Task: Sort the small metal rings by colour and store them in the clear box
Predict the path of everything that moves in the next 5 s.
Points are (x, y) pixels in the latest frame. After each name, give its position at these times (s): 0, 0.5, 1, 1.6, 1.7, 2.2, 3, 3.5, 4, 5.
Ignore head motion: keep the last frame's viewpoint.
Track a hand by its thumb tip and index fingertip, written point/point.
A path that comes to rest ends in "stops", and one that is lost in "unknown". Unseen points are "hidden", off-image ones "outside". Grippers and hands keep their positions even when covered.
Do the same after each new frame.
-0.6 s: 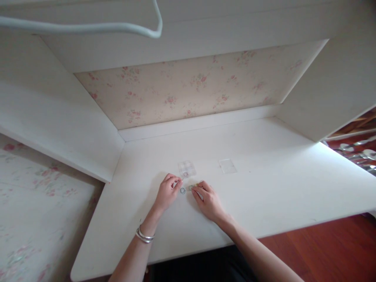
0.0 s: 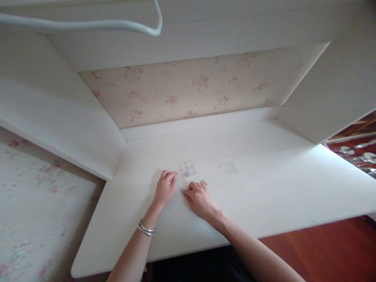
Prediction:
blue metal ring: (183, 192) (183, 192) (183, 192) (183, 192) (183, 192) (182, 195) (184, 173) hidden hidden hidden
left hand: (175, 177)/(179, 174) (174, 189)/(179, 187) (176, 192)/(181, 189) (180, 196)/(182, 196) (180, 196)/(182, 196) (180, 191)/(181, 194) (179, 175)/(181, 175) (187, 192)/(190, 191) (192, 190)/(194, 189) (184, 165)/(186, 166)
right hand: (186, 194)/(186, 196) (184, 195)/(184, 194) (186, 187)/(184, 189) (189, 176)/(187, 176) (192, 178)/(189, 178) (192, 199)/(187, 198) (190, 193)/(188, 196) (188, 173)/(187, 174) (202, 182)/(198, 183) (193, 192)/(192, 194)

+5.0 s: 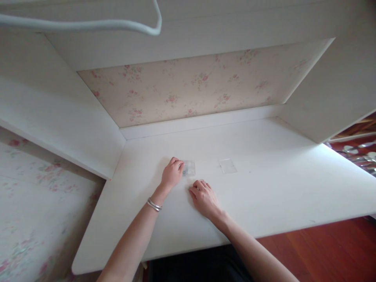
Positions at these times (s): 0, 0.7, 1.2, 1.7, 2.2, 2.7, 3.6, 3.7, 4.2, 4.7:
left hand: (184, 164)/(185, 165) (183, 176)/(186, 174) (182, 184)/(186, 179) (190, 197)/(192, 199) (185, 175)/(186, 177) (181, 168)/(182, 168) (191, 194)/(194, 194) (192, 193)/(195, 193) (198, 188)/(201, 188) (193, 174)/(194, 174)
right hand: (192, 191)/(190, 193) (194, 192)/(192, 194) (188, 171)/(186, 172) (195, 169)/(193, 170) (200, 186)/(198, 185) (199, 186)/(197, 186) (196, 170)/(194, 170) (201, 170)/(198, 171) (210, 181)/(207, 183) (203, 190)/(199, 186)

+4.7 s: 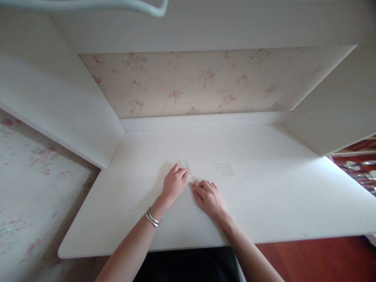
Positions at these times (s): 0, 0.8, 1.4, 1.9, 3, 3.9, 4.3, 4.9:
left hand: (187, 174)/(189, 173) (189, 192)/(192, 190) (191, 192)/(192, 192) (193, 191)/(193, 191) (180, 174)/(183, 174) (197, 189)/(200, 186) (199, 185)/(198, 186) (196, 188)/(196, 190)
right hand: (196, 191)/(192, 186) (192, 176)/(189, 176) (203, 180)/(199, 179) (203, 189)/(199, 188) (196, 183)/(193, 184) (204, 183)/(201, 184) (204, 185)/(201, 183) (203, 181)/(199, 180)

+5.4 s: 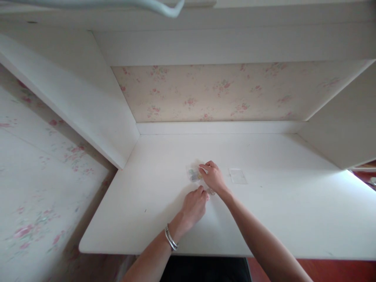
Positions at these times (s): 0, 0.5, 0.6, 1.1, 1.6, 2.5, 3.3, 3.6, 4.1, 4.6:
left hand: (206, 197)/(207, 200) (201, 173)/(201, 175) (199, 168)/(200, 170) (193, 175)/(194, 176) (193, 188)/(195, 190) (215, 190)/(216, 191) (199, 169)/(200, 169) (191, 173)/(193, 170) (207, 202)/(210, 198) (213, 197)/(214, 199)
right hand: (202, 168)/(199, 167) (216, 193)/(212, 191) (216, 195)/(212, 193) (217, 188)/(212, 186) (202, 167)/(200, 168) (223, 193)/(218, 193) (220, 194)/(215, 192) (220, 190)/(214, 189) (203, 169)/(200, 168) (228, 187)/(224, 187)

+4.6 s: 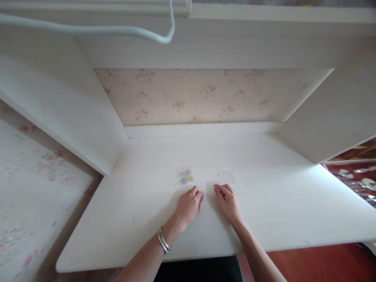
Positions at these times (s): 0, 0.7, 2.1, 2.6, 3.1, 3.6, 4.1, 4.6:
clear compartment box: (185, 175) (185, 175) (197, 194) (198, 195) (198, 195) (194, 194) (195, 194) (234, 169)
clear square lid: (226, 175) (226, 175) (212, 186) (201, 193) (200, 194) (195, 192) (195, 191) (234, 168)
left hand: (202, 198)/(203, 200) (197, 183)/(198, 185) (193, 195)/(192, 186) (198, 207)/(193, 184) (197, 207)/(194, 184) (196, 207)/(194, 185) (196, 211)/(194, 183) (193, 198)/(191, 184)
right hand: (216, 188)/(213, 187) (217, 190)/(213, 190) (222, 180)/(219, 183) (211, 192)/(210, 202) (209, 195)/(207, 204) (203, 192)/(201, 182) (191, 198)/(199, 182) (230, 172)/(237, 165)

